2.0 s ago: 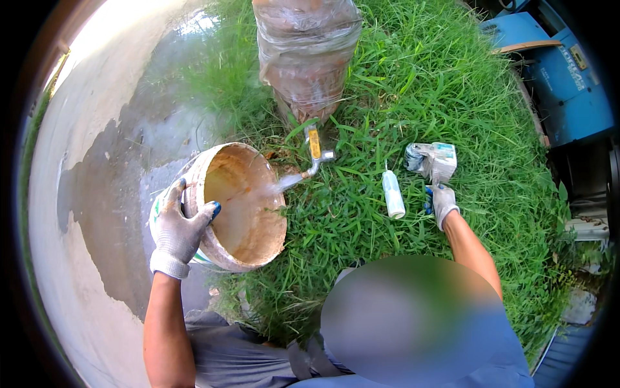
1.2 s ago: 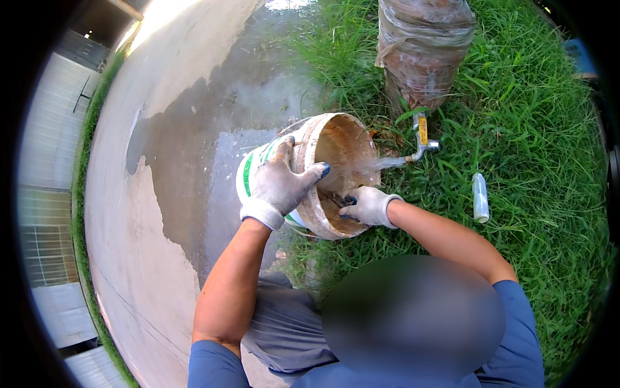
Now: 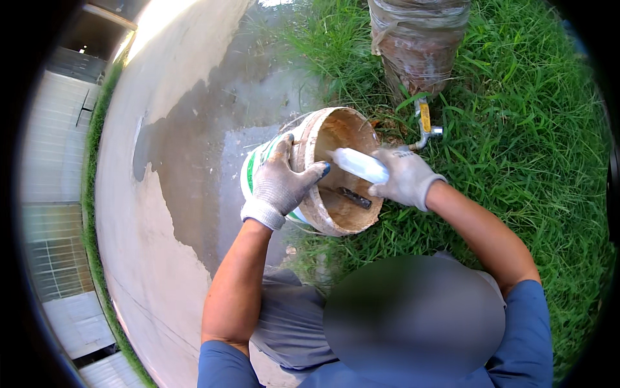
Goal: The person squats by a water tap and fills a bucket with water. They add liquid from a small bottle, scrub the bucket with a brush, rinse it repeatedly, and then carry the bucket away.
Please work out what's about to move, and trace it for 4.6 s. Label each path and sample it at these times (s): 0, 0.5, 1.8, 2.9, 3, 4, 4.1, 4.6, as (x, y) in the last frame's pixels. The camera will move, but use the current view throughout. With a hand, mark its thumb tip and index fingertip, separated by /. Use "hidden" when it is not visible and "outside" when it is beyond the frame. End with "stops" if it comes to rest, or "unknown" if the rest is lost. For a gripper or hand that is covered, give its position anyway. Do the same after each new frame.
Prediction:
right hand: (377, 189)/(382, 155) (425, 152)/(433, 149) (416, 121)/(433, 132) stops

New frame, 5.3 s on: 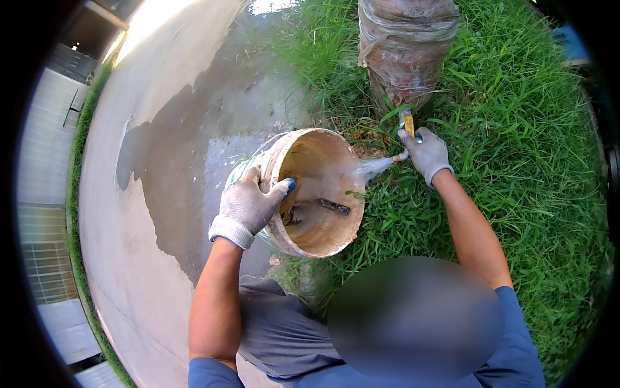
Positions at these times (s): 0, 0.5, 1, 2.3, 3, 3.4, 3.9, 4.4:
right hand: (401, 132)/(417, 144) (399, 134)/(416, 142) (396, 153)/(416, 144) stops

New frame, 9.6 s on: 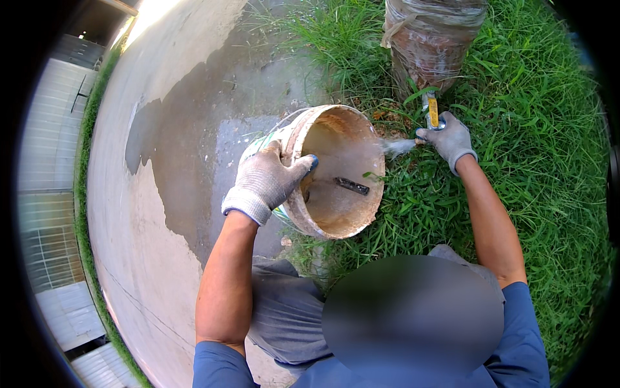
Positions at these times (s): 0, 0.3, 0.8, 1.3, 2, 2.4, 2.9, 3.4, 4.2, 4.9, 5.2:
left hand: (309, 161)/(285, 153) (308, 161)/(285, 155) (308, 161)/(285, 154) (309, 161)/(284, 155) (309, 160)/(285, 154) (310, 161)/(285, 152) (312, 165)/(278, 146) (291, 169)/(264, 144) (281, 155)/(257, 134) (284, 157)/(259, 136) (286, 158)/(262, 137)

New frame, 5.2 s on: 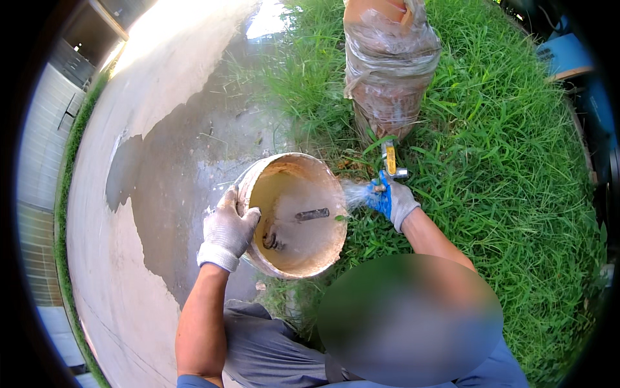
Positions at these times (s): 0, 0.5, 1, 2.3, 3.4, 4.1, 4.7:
stained white plastic bucket: (290, 215) (290, 215) (277, 214) (277, 214) (286, 216) stops
left hand: (251, 212)/(229, 191) (260, 214)/(230, 195) (354, 231)/(346, 200) (382, 189)/(369, 189) (250, 200)/(218, 176) (258, 223)/(228, 207) (257, 223)/(228, 204)
right hand: (378, 172)/(371, 184) (390, 177)/(393, 191) (405, 169)/(410, 174) (371, 170)/(380, 179) (387, 168)/(394, 177) (386, 172)/(394, 177) (387, 174)/(392, 175)

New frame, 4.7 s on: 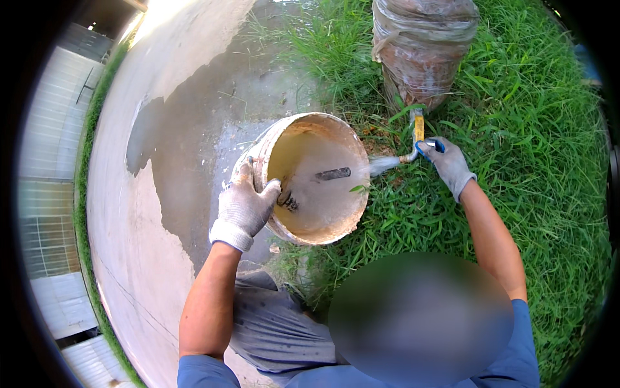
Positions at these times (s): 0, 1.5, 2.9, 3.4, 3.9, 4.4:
left hand: (275, 184)/(247, 163) (262, 184)/(238, 165) (265, 185)/(239, 167) (263, 184)/(239, 165) stops

